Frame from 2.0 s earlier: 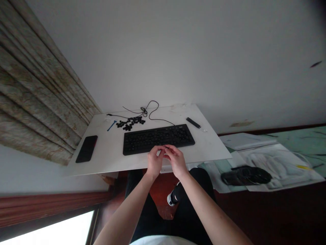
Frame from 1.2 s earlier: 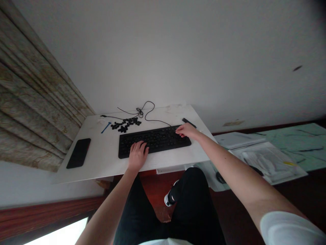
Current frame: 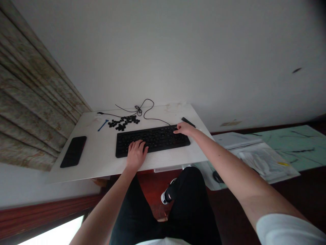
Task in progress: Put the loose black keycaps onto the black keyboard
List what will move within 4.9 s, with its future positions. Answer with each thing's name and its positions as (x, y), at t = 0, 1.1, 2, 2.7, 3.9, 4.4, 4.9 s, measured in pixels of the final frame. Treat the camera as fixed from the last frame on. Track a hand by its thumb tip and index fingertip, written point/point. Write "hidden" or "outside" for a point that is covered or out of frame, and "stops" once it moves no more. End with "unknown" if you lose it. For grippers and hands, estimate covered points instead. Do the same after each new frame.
black keycap: hidden hidden (127, 123) (135, 137) (148, 146) (137, 146) (123, 136)
left hand: (147, 148)/(146, 143) (125, 132)/(125, 128) (125, 124)/(125, 124) (132, 139)/(131, 137) (148, 150)/(147, 146) (137, 151)/(134, 146) (116, 146)/(114, 141)
right hand: (174, 134)/(179, 133) (188, 128)/(190, 136) (189, 128)/(190, 136) (192, 128)/(191, 135) (149, 149)/(146, 145) (136, 149)/(135, 148) (123, 137)/(123, 137)

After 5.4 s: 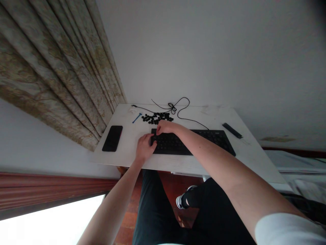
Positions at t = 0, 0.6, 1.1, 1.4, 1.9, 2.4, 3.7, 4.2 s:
black keycap: hidden hidden hidden hidden hidden hidden (174, 126) (192, 142)
left hand: (155, 142)/(156, 136) (154, 141)/(155, 135) (154, 141)/(155, 134) (156, 141)/(156, 133) (159, 141)/(158, 134) (158, 137)/(158, 134) (170, 125)/(177, 127) (190, 140)/(193, 142)
right hand: (157, 136)/(157, 135) (157, 135)/(157, 134) (157, 136)/(157, 134) (158, 135)/(158, 133) (170, 121)/(172, 122) (224, 141)/(224, 142) (222, 142)/(221, 143) (215, 144)/(211, 140)

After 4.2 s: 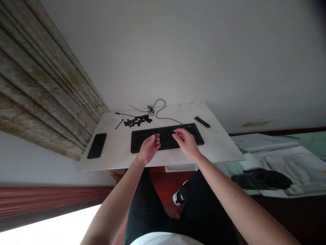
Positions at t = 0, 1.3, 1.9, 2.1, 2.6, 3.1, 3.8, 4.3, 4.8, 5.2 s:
black keycap: (157, 137) (165, 129) (165, 130) (165, 130) (165, 129) hidden hidden hidden hidden hidden
black keycap: hidden hidden hidden hidden hidden hidden hidden hidden (155, 130) (163, 140)
left hand: (154, 136)/(159, 137) (135, 142)/(135, 140) (135, 142)/(135, 140) (135, 143)/(135, 140) (136, 143)/(136, 140) (138, 143)/(137, 140) (139, 124)/(142, 123) (139, 124)/(142, 121) (153, 129)/(150, 125) (161, 141)/(157, 135)
right hand: (174, 136)/(173, 133) (165, 131)/(165, 130) (164, 131)/(165, 130) (164, 131)/(165, 129) (165, 131)/(165, 130) (197, 129)/(197, 131) (193, 129)/(194, 130) (193, 129)/(194, 130) (194, 129)/(195, 130) (164, 144)/(162, 139)

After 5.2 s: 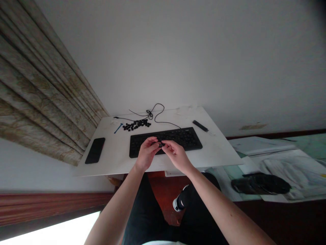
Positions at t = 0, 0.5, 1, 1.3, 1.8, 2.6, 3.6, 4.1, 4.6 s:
black keycap: (161, 144) (170, 150) (194, 131) (193, 130) (187, 132) (187, 133) hidden hidden hidden
left hand: (159, 146)/(156, 139) (155, 149)/(155, 147) (137, 148)/(136, 144) (136, 147)/(135, 145) (136, 148)/(136, 145) (137, 148)/(137, 145) (136, 131)/(134, 126) (150, 128)/(152, 126) (145, 128)/(148, 124)
right hand: (163, 148)/(161, 143) (170, 151)/(169, 150) (193, 131)/(193, 132) (192, 131)/(193, 132) (185, 133)/(187, 133) (187, 134)/(186, 129) (181, 143)/(184, 145) stops

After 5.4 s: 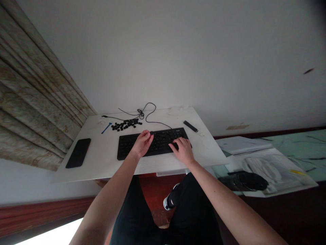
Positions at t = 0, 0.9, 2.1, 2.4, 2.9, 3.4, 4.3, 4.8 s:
black keycap: (151, 133) (167, 144) (179, 135) (168, 133) (168, 134) (167, 134) hidden hidden
left hand: (149, 134)/(147, 132) (168, 145)/(166, 144) (125, 149)/(124, 144) (124, 149)/(124, 145) (123, 149)/(124, 146) (123, 149)/(124, 146) (124, 145)/(124, 141) (139, 126)/(142, 122)
right hand: (170, 145)/(173, 145) (169, 149)/(167, 143) (178, 135)/(177, 136) (167, 133)/(168, 135) (167, 135)/(167, 135) (167, 136)/(168, 133) (175, 139)/(177, 139) (173, 140)/(174, 139)

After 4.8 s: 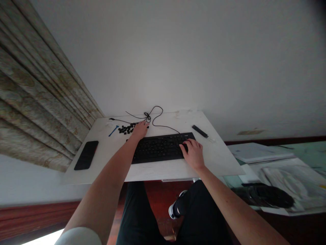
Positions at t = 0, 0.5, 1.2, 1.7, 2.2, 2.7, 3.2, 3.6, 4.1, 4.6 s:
black keycap: hidden hidden hidden (143, 124) (147, 138) (157, 155) (161, 151) (165, 137) stops
left hand: (145, 129)/(149, 126) (145, 128)/(148, 126) (144, 132)/(144, 130) (144, 126)/(145, 126) (146, 138)/(148, 137) (157, 158)/(157, 156) (147, 157)/(149, 154) (130, 154)/(129, 149) stops
right hand: (181, 146)/(183, 144) (181, 145)/(183, 144) (180, 146)/(182, 144) (181, 145)/(183, 144) (182, 145)/(184, 144) (157, 157)/(155, 156) (161, 152)/(160, 151) (165, 136)/(165, 138) (164, 138)/(164, 139) (164, 139)/(163, 136)

